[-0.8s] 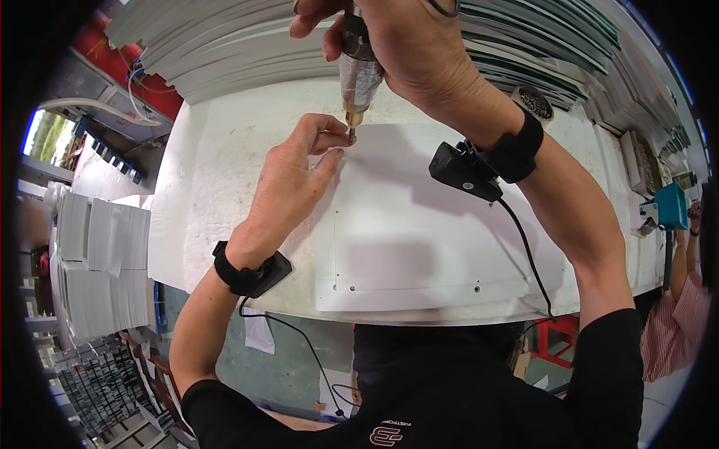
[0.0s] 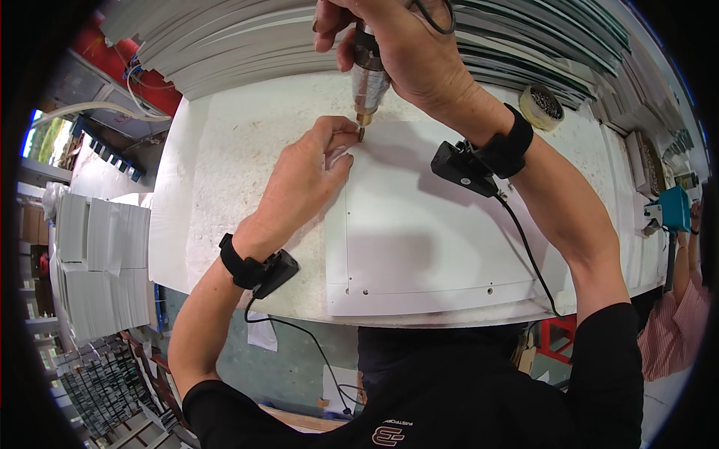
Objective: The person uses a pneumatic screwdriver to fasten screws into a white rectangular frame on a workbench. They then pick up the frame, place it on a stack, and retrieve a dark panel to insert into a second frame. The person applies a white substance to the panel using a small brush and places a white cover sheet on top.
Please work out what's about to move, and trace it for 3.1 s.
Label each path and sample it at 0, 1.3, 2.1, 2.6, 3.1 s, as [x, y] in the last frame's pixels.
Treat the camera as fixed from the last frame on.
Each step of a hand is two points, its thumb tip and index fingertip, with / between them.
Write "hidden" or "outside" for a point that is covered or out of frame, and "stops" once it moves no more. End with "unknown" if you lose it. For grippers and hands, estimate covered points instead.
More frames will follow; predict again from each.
pneumatic screwdriver: [370, 62] [480, 51] [654, 220] [640, 228] [661, 251]
small metal screw: hidden hidden [480, 185] [491, 206] [502, 232]
left hand: [347, 159]/[347, 131] [353, 184]/[356, 152] [471, 188]/[476, 182] [461, 189]/[466, 185] [494, 237]/[497, 230]

